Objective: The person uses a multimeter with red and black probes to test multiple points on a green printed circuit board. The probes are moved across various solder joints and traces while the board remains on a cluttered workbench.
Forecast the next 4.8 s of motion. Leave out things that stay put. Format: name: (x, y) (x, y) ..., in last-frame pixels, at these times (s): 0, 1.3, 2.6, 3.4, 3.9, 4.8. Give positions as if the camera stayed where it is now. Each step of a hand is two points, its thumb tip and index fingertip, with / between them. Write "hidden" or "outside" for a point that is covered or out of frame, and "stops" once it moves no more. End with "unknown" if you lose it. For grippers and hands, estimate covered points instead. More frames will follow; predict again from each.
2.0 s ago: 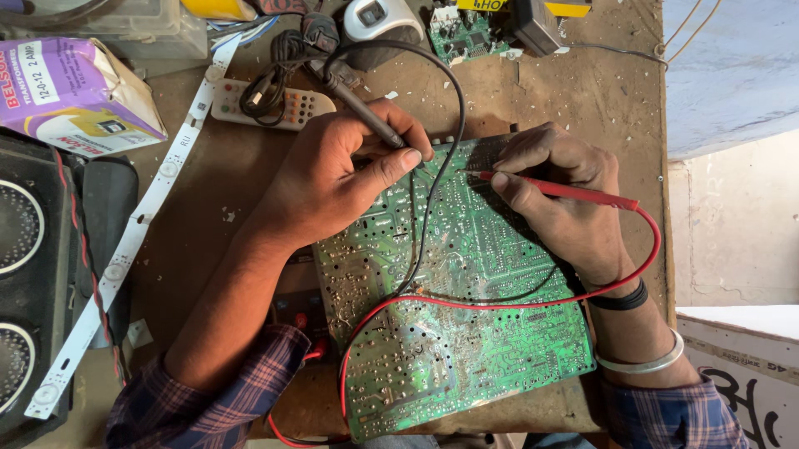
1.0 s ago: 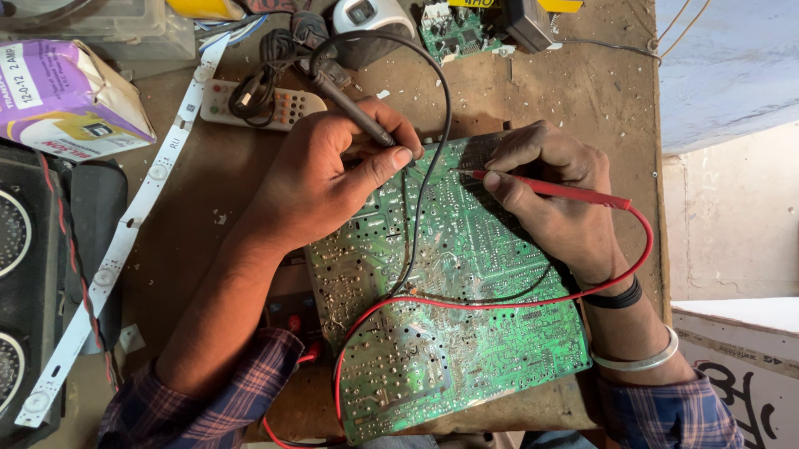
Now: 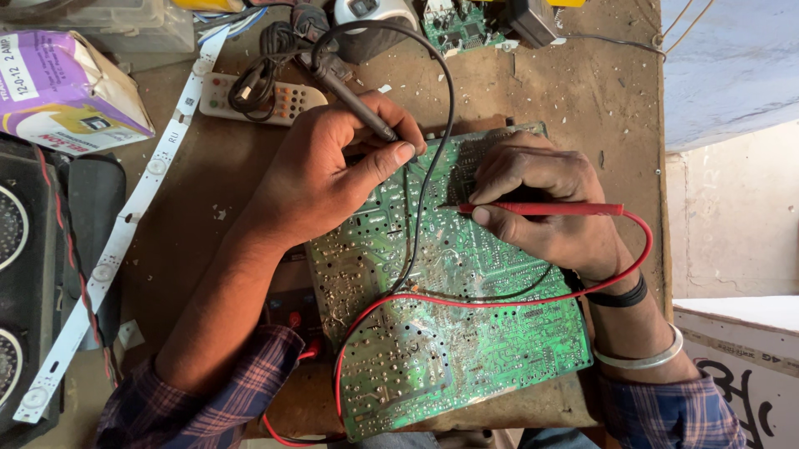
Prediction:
red multimeter probe: (539, 210) (560, 194) (561, 198) (575, 192) stops
black multimeter probe: (358, 109) (380, 160) stops
left hand: (413, 154)/(413, 149) (420, 204)/(431, 194) (423, 205)/(432, 196) stops
right hand: (473, 222)/(483, 208) (507, 193)/(500, 187) (510, 204)/(501, 200) (525, 199)/(513, 201) (524, 190)/(509, 190) (525, 188)/(510, 191)

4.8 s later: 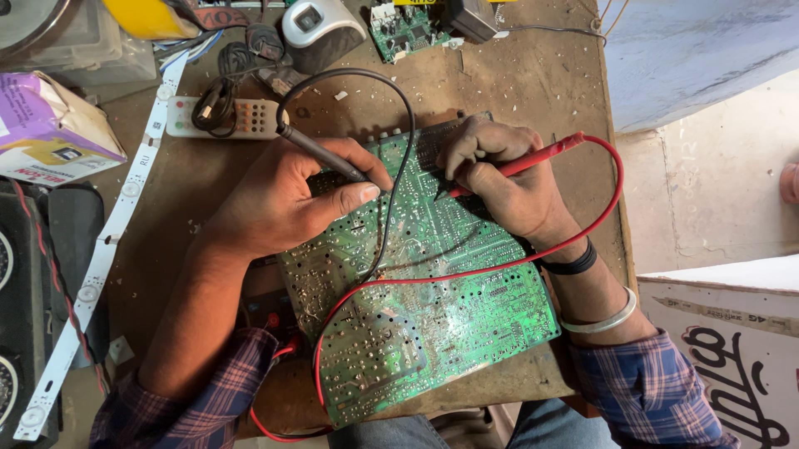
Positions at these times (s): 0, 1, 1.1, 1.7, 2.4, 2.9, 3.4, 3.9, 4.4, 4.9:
black multimeter probe: (327, 157) (331, 157) (330, 156) (329, 156) (329, 157) (329, 156) (330, 158) (328, 154) (276, 138) (280, 169)
left hand: (375, 196)/(382, 185) (378, 196)/(386, 186) (379, 196)/(387, 186) (378, 196)/(386, 185) (377, 196)/(385, 186) (376, 196)/(384, 186) (381, 196)/(385, 186) (374, 194)/(382, 177) (320, 171)/(318, 158) (334, 196)/(337, 195)
right hand: (472, 173)/(459, 177) (474, 176)/(461, 177) (475, 175)/(460, 178) (474, 174)/(460, 177) (473, 174)/(459, 177) (475, 174)/(458, 176) (471, 174)/(461, 178) (471, 172)/(459, 176) (463, 169)/(455, 172) (468, 153)/(461, 155)

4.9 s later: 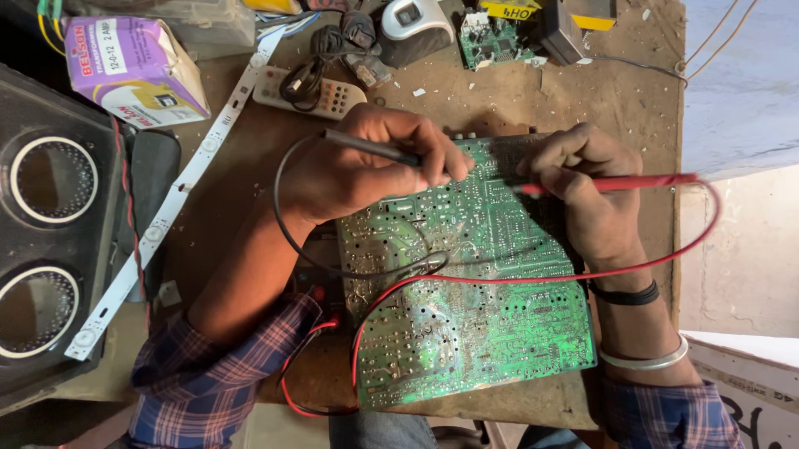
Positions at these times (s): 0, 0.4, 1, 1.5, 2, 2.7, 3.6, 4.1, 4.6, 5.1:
red multimeter probe: (605, 183) (558, 196) (558, 193) (562, 189) (556, 188) (555, 194) (545, 197) (548, 197) (539, 199) (549, 200)
left hand: (422, 185)/(426, 185) (422, 177)/(435, 179) (426, 179)/(439, 181) (426, 179)/(440, 180) (425, 186)/(441, 189) (426, 164)/(441, 158) (425, 172)/(439, 171) stops
right hand: (552, 170)/(544, 170) (497, 193)/(507, 190) (496, 191)/(507, 185) (501, 185)/(510, 180) (494, 187)/(504, 180) (496, 194)/(505, 189) (487, 201)/(492, 191) (490, 195)/(499, 191) (491, 205)/(491, 190) (501, 201)/(498, 193)

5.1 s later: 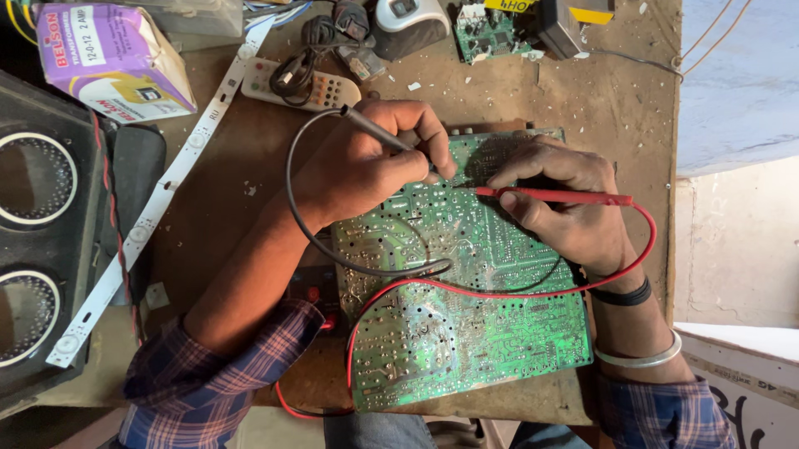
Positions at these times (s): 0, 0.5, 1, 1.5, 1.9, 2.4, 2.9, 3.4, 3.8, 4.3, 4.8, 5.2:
red multimeter probe: (552, 196) (563, 195) (572, 195) (588, 193) (583, 192) (582, 193) (583, 192) (584, 191) (582, 193) (579, 192) (586, 196) (588, 197)
black multimeter probe: (385, 137) (385, 139) (392, 148) (406, 156) (404, 150) (403, 151) (404, 149) (404, 150) (400, 150) (398, 146) (410, 141) (422, 135)
left hand: (426, 167)/(436, 168) (428, 168)/(435, 167) (430, 186)/(439, 179) (440, 193)/(444, 187) (437, 188)/(442, 182) (439, 186)/(445, 181) (438, 183)/(445, 178) (437, 182)/(446, 179) (440, 185)/(447, 182) (443, 184)/(446, 182) (455, 186)/(458, 175) (470, 186)/(471, 166)
right hand: (503, 197)/(499, 188) (515, 199)/(509, 192) (525, 200)/(518, 192) (542, 197)/(533, 192) (540, 199)/(529, 192) (536, 198)/(527, 193) (536, 195)/(528, 191) (536, 195)/(528, 192) (536, 198)/(526, 193) (537, 200)/(526, 192) (541, 201)/(533, 194) (543, 202)/(534, 197)

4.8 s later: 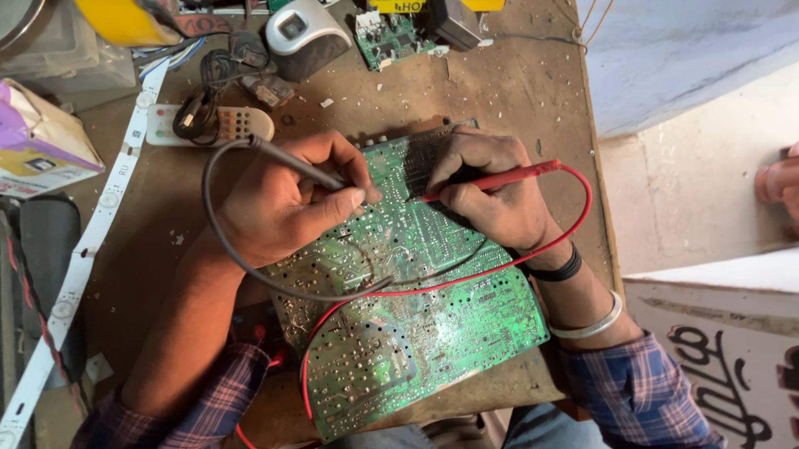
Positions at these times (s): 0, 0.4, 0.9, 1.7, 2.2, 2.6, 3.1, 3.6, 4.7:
red multimeter probe: (491, 182) (491, 184) (491, 174) (487, 190) (459, 202) (452, 200) (458, 198) (453, 196) (452, 195)
right hand: (451, 196)/(443, 191) (451, 197)/(443, 194) (454, 190)/(442, 187) (444, 205)/(434, 201) (413, 223)/(410, 215) (410, 226)/(403, 212) (414, 222)/(409, 212) (411, 222)/(405, 210) (404, 213)/(404, 205)

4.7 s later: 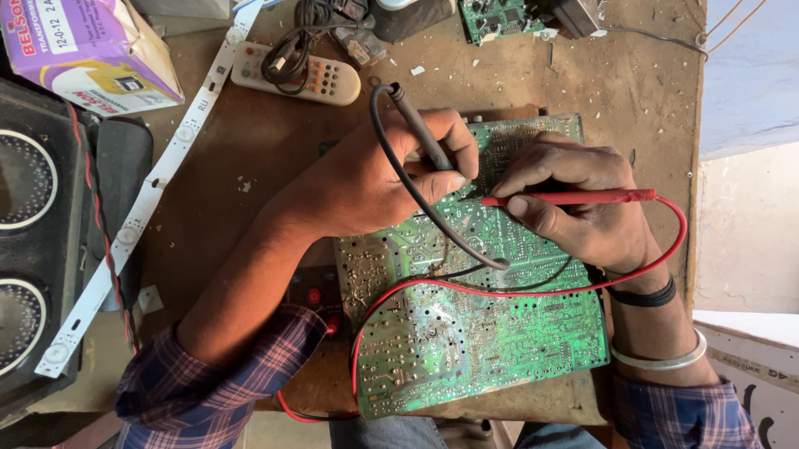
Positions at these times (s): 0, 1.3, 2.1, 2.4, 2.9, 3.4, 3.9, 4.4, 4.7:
left hand: (455, 186)/(460, 173) (464, 204)/(455, 187) (464, 188)/(453, 176) (464, 190)/(453, 181) (462, 189)/(451, 181) (459, 188)/(452, 180) (448, 190)/(453, 177) stops

